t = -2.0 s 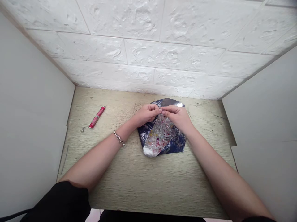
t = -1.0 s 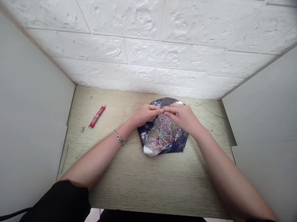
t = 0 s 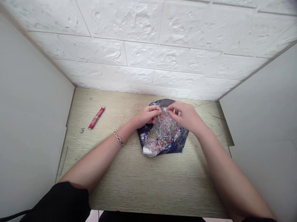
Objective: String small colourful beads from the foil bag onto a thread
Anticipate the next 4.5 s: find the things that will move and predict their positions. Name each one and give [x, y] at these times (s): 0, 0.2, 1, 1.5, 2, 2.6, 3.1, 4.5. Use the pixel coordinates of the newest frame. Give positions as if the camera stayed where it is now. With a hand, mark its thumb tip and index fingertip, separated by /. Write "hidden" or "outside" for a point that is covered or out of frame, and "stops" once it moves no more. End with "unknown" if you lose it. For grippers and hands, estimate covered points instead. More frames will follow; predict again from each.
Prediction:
right hand: [169, 112]/[166, 113] [174, 113]/[170, 114] [174, 116]/[169, 118] [187, 124]/[180, 128] [180, 126]/[175, 124] [177, 134]/[175, 141] [179, 132]/[170, 135] [174, 129]/[171, 130]

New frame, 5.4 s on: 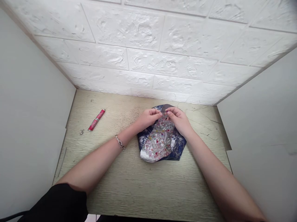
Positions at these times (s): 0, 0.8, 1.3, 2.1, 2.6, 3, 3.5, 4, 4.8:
right hand: [167, 113]/[165, 111] [165, 115]/[163, 113] [164, 116]/[164, 113] [164, 116]/[164, 114] [163, 117]/[163, 115] [163, 117]/[162, 115] [163, 117]/[162, 119] [176, 105]/[176, 107] [268, 80]/[261, 78]

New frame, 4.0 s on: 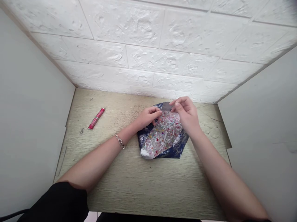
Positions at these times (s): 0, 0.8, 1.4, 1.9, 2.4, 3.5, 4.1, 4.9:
thin thread with strung beads: [165, 112] [162, 115] [164, 118] [165, 119] [164, 115] [161, 111] [163, 113] [163, 113]
left hand: [163, 112]/[161, 117] [162, 116]/[162, 118] [163, 120]/[164, 123] [163, 120]/[165, 123] [163, 116]/[166, 117] [162, 110]/[161, 114] [163, 112]/[161, 116] [164, 113]/[160, 116]
right hand: [176, 103]/[176, 105] [272, 77]/[264, 74] unknown

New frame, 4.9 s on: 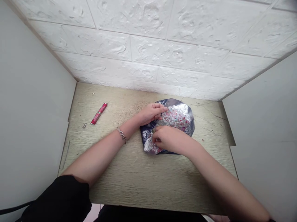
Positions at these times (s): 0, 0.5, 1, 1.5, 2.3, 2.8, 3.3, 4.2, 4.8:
small bead: hidden hidden [173, 105] [167, 107] [167, 107] [167, 107] [166, 107] hidden hidden
right hand: [159, 142]/[158, 146] [160, 141]/[157, 145] [173, 105]/[172, 108] [168, 106]/[167, 107] [168, 107]/[167, 107] [168, 108]/[167, 107] [167, 108]/[166, 107] [166, 109]/[165, 109] [186, 96]/[186, 98]

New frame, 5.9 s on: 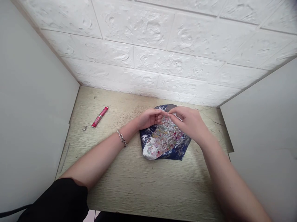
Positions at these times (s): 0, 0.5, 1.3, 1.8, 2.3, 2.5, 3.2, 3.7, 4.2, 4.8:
small bead: hidden hidden hidden hidden hidden hidden [155, 143] [158, 137] [169, 111] [166, 112]
right hand: [170, 116]/[167, 117] [169, 114]/[165, 115] [175, 107]/[168, 99] [162, 119]/[161, 114] [163, 143]/[162, 148] [163, 143]/[161, 147] [162, 146]/[159, 149] [162, 138]/[161, 141] [170, 110]/[169, 111] [167, 112]/[167, 112]

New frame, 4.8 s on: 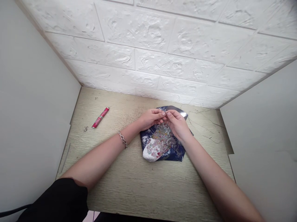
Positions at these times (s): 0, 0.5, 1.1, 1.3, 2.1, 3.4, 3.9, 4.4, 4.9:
thin thread with strung beads: [165, 113] [165, 113] [165, 114] [165, 114] [167, 115] [165, 116] [170, 118] [167, 118] [169, 122]
left hand: [167, 115]/[166, 117] [166, 114]/[165, 117] [165, 115]/[165, 117] [166, 115]/[166, 118] [163, 115]/[164, 118] [165, 115]/[162, 120] [162, 110]/[166, 118] [164, 111]/[169, 117] [170, 124]/[168, 126]
right hand: [168, 113]/[167, 113] [167, 114]/[166, 113] [168, 116]/[164, 116] [170, 113]/[167, 114] [178, 108]/[177, 109] [168, 119]/[166, 120] [176, 120]/[175, 123] [165, 125]/[167, 129] [172, 122]/[173, 126]

